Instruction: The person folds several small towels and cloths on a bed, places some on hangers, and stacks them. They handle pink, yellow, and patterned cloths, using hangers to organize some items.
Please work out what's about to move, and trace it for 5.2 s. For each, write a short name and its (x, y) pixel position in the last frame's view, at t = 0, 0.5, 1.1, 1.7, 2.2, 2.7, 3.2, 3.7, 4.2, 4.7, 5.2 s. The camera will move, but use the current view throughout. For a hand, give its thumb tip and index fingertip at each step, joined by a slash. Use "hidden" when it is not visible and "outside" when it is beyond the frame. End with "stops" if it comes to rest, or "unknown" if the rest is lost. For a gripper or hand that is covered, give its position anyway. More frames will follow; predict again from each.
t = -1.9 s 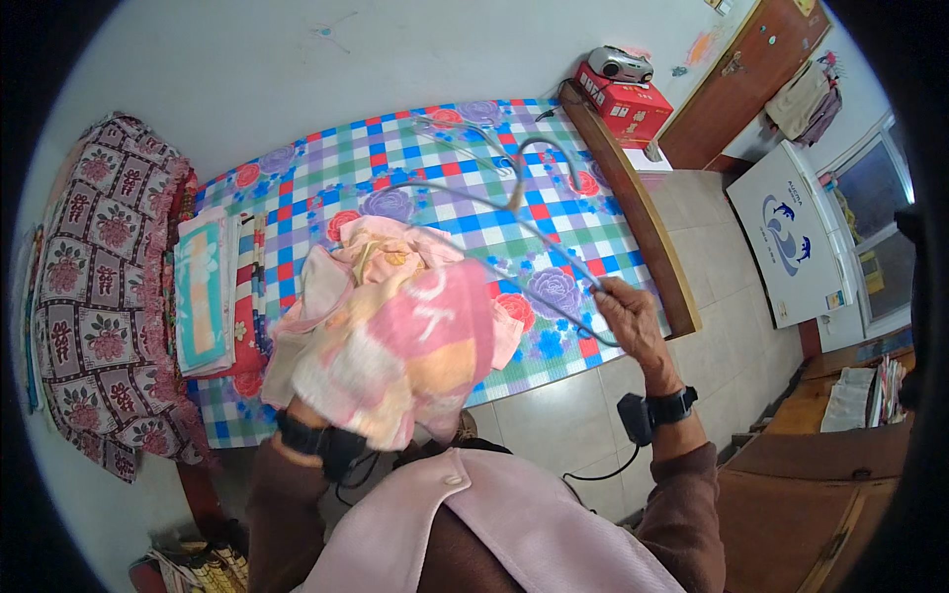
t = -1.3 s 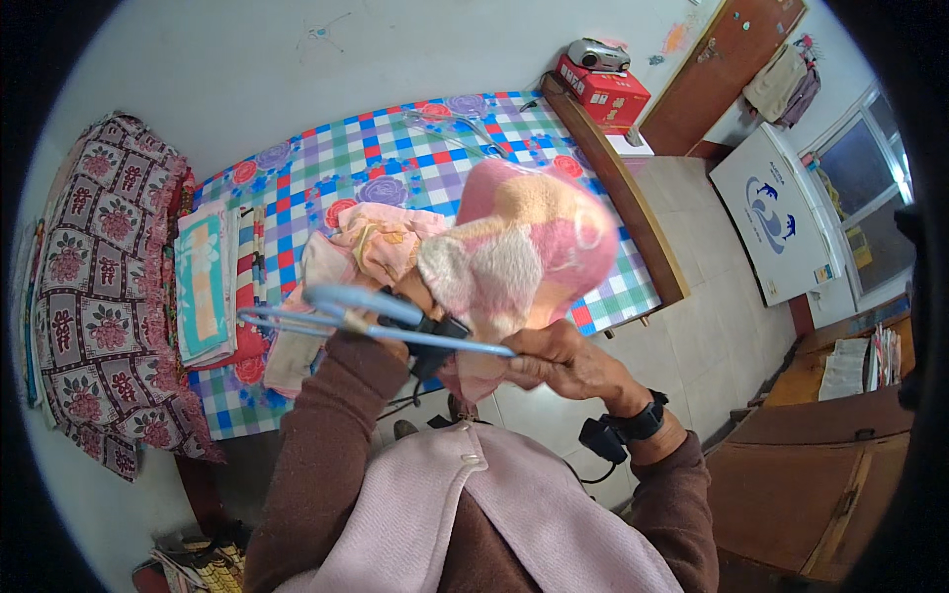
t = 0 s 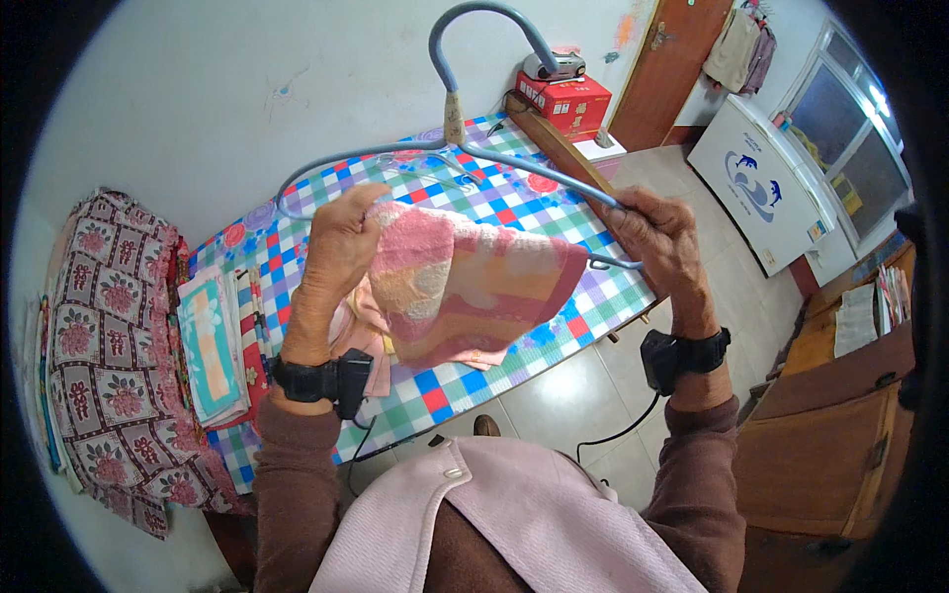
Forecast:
blue clothes hanger: (454, 154) (570, 149) (569, 178) (545, 219) stops
pink and orange striped flower towel: (467, 282) (558, 291) (594, 278) (559, 261) (531, 266) stops
peach towel with gold mushroom pattern: (368, 326) (368, 326) (368, 326) (368, 326) (368, 326) (375, 259) (399, 275) (309, 290) (369, 292) (380, 314) (397, 283)
left hand: (378, 211)/(384, 188) (480, 263)/(492, 244) (528, 233)/(537, 218) (485, 371)/(472, 322) (491, 358)/(480, 317) (422, 378)/(411, 381) (359, 303)/(368, 293) (330, 259)/(327, 238) (287, 294)/(289, 273) (392, 334)/(404, 291) (277, 294)/(273, 278)
right hand: (608, 214)/(605, 210) (710, 219)/(703, 213) (655, 194)/(660, 177) (550, 351)/(545, 340) (484, 337)/(480, 325) (480, 400)/(483, 404) (605, 241)/(596, 240) (435, 295)/(430, 296) (462, 201)/(459, 212) (386, 247)/(391, 244) (565, 151)/(561, 144)

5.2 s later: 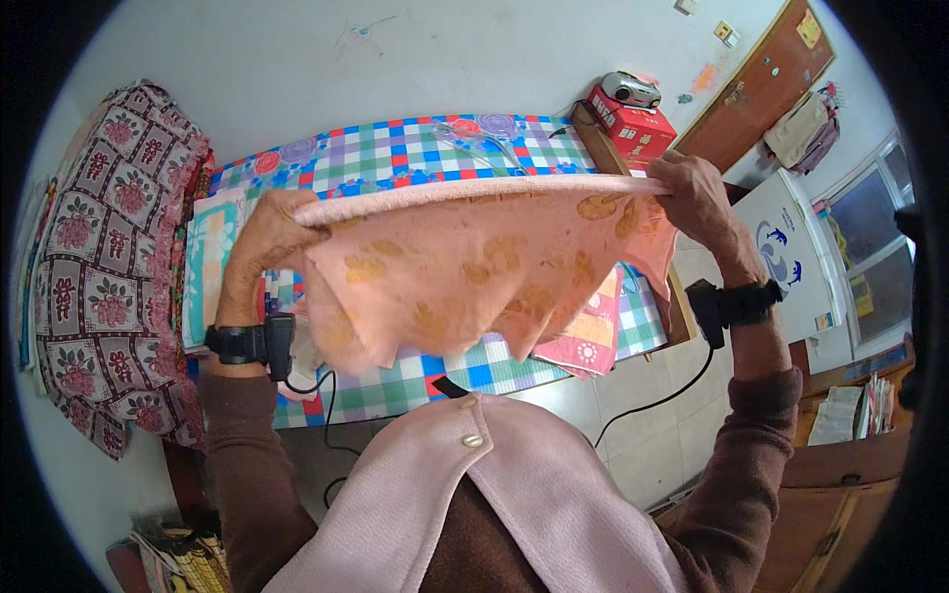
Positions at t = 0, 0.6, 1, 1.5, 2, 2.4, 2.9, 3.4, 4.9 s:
peach towel with gold mushroom pattern: (474, 267) (448, 344) (452, 365) (446, 367) (449, 343) (456, 342) (416, 351) (399, 343) (429, 321)
left hand: (320, 238)/(320, 219) (294, 418)/(296, 409) (294, 401)/(292, 395) (316, 373)/(300, 350) (465, 355)/(460, 301) (489, 340)/(491, 332) (452, 333)/(450, 331) (441, 335)/(460, 325) (414, 312)/(408, 304)
right hand: (659, 188)/(658, 180) (614, 420)/(611, 417) (607, 388)/(609, 386) (571, 360)/(588, 350) (538, 378)/(532, 365) (554, 330)/(549, 305) (504, 305)/(498, 306) (491, 310)/(479, 303) (535, 281)/(526, 274)

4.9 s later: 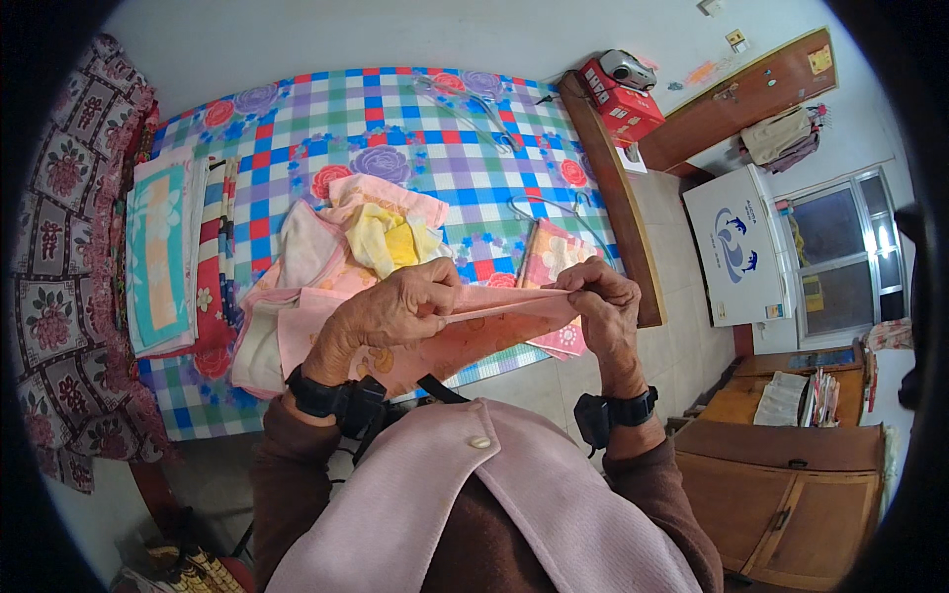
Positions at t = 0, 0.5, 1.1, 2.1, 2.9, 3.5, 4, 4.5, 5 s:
blue clothes hanger: (572, 212) (572, 212) (572, 212) (572, 212) (570, 218) (623, 226) (661, 288) (666, 262) (688, 243)
pink and orange striped flower towel: (559, 259) (559, 259) (559, 259) (559, 259) (559, 259) (581, 246) (649, 304) (625, 310) (682, 287)
peach towel with gold mushroom pattern: (452, 334) (473, 332) (553, 322) (649, 303) (564, 267) (597, 260) (614, 255) (597, 282) (613, 272)
left hand: (437, 325)/(431, 317) (464, 297)/(458, 292) (566, 272)/(565, 271) (547, 268)/(536, 267) (494, 208)/(480, 206) (543, 226)/(552, 222) (561, 269)/(568, 268) (563, 242)/(561, 243) (581, 227)/(580, 228)
right hand: (577, 297)/(571, 291) (586, 303)/(584, 298) (613, 331)/(576, 290) (707, 283)/(699, 265) (619, 280)/(607, 270) (634, 271)/(620, 257) (656, 231)/(648, 214) (634, 306)/(643, 292) (646, 296)/(653, 288)

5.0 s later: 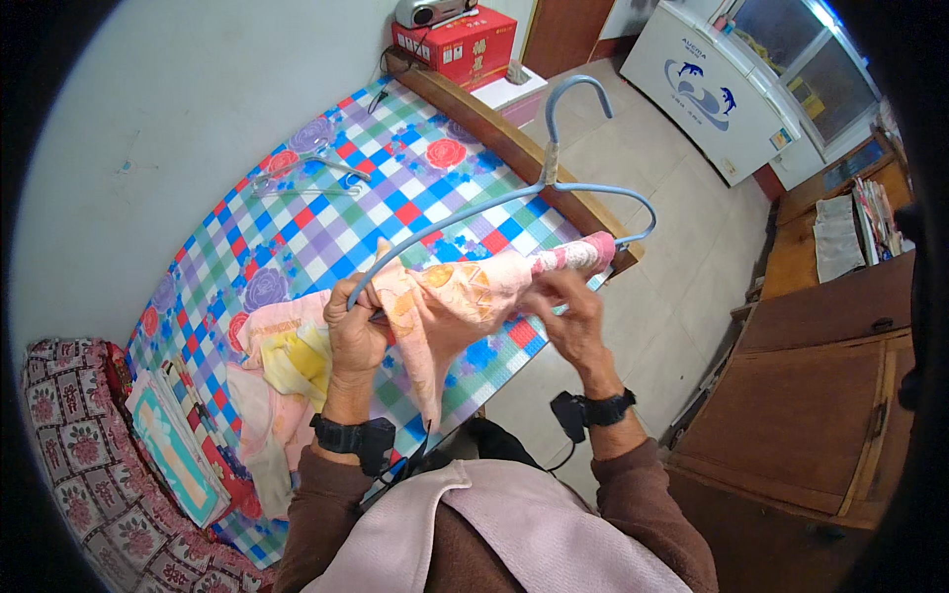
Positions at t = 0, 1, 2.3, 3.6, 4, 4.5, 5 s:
blue clothes hanger: (541, 193) (559, 51) (494, 202) (436, 246) (386, 208) (385, 217) (385, 217)
pink and orange striped flower towel: (575, 259) (605, 291) (602, 308) (520, 294) (505, 263) (523, 278) (523, 278)
peach towel with gold mushroom pattern: (452, 308) (451, 240) (402, 351) (427, 330) (415, 308) (412, 317) (412, 317)
left hand: (370, 292)/(363, 300) (323, 281)/(307, 241) (315, 243)/(318, 236) (359, 293)/(362, 295) (327, 269)/(324, 262) (385, 348)/(376, 341) (388, 375)/(380, 367)
right hand: (541, 290)/(543, 275) (618, 190)/(619, 185) (584, 249)/(575, 219) (487, 237)/(475, 231) (485, 279)/(479, 260) (512, 350)/(521, 334) (518, 356)/(523, 347)

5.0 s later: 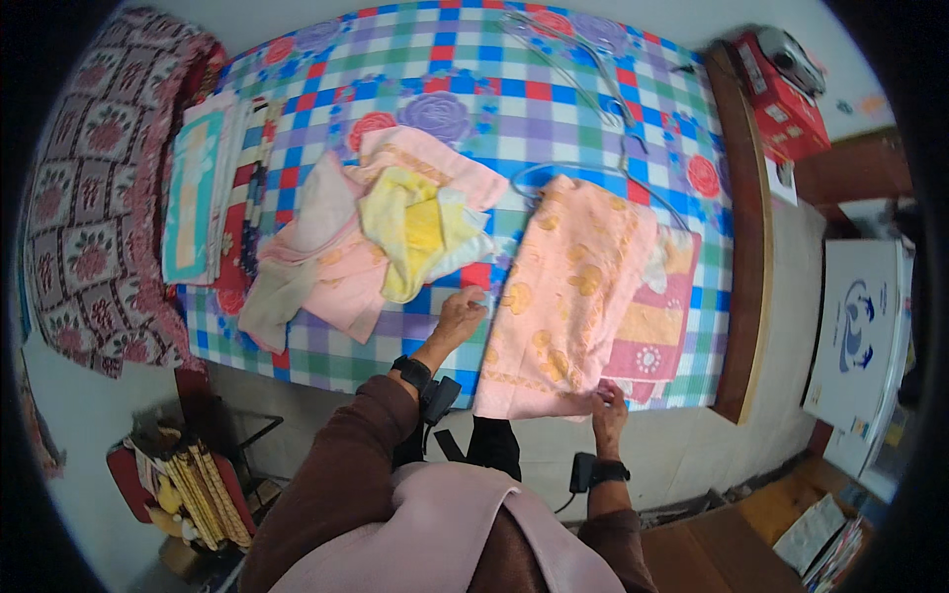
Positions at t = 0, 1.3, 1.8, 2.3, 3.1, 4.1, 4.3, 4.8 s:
yellow and white towel: (420, 230) (397, 356) (474, 416) (497, 352) (463, 344) (457, 343) (458, 345) (485, 378)
left hand: (483, 306)/(480, 290) (278, 337)/(265, 320) (257, 419)/(251, 372) (264, 401)/(259, 366) (274, 401)/(274, 395) (337, 339)/(314, 320) (336, 349)/(327, 339) (341, 363)/(337, 348)
right hand: (594, 393)/(603, 389) (350, 461)/(381, 447) unknown

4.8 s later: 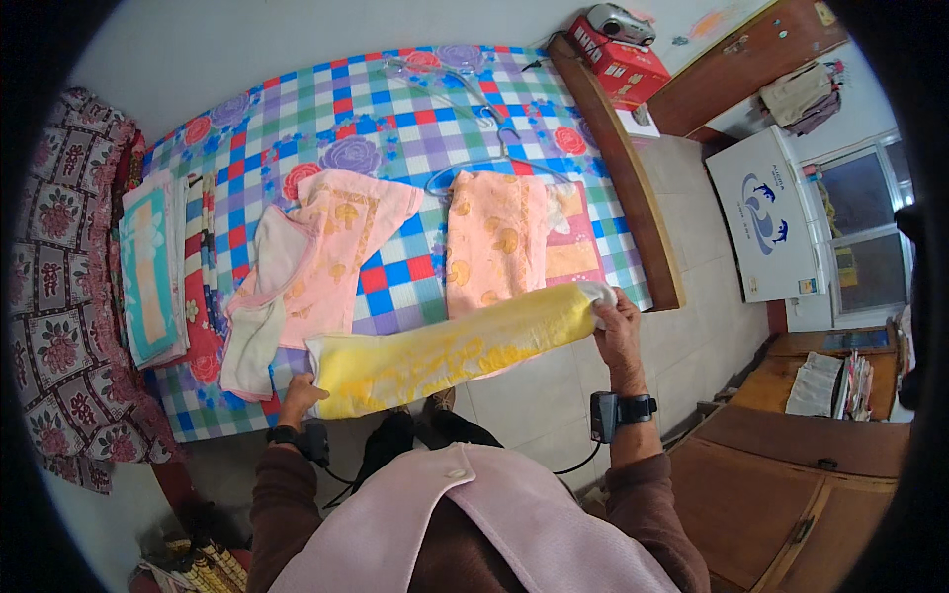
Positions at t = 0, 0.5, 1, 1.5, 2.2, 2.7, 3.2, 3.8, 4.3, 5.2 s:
blue clothes hanger: (504, 162) (504, 162) (504, 162) (499, 163) (552, 166) (636, 201) (640, 253) (606, 247) (812, 140) (766, 242)
pink and orange striped flower towel: (569, 240) (569, 240) (569, 240) (569, 240) (577, 217) (618, 292) (622, 323) (627, 385) (643, 394) (677, 415)
peach towel with gold mushroom pattern: (497, 245) (497, 245) (497, 245) (497, 245) (563, 215) (631, 245) (590, 335) (572, 459) (613, 434) (666, 538)
yellow and white towel: (457, 350) (627, 285) (628, 260) (577, 284) (590, 272) (633, 247) (645, 203) (621, 366) (692, 277) (698, 320)
left hand: (326, 395)/(317, 385) (356, 323)/(352, 308) (448, 218)/(439, 202) (475, 177)/(464, 158) (523, 176)/(502, 178) (587, 215)/(570, 212) (602, 276)/(566, 276) (508, 269)/(466, 285) (740, 114)/(640, 152) (671, 236)/(587, 256)
right hand: (599, 303)/(592, 292) (776, 324)/(777, 299) (718, 274)/(717, 263) (656, 321)/(655, 313) (656, 302)/(653, 293) (639, 254)/(633, 247) (624, 204)/(626, 174) (603, 253)/(600, 225) (644, 276)/(633, 240) (719, 249)/(725, 227)

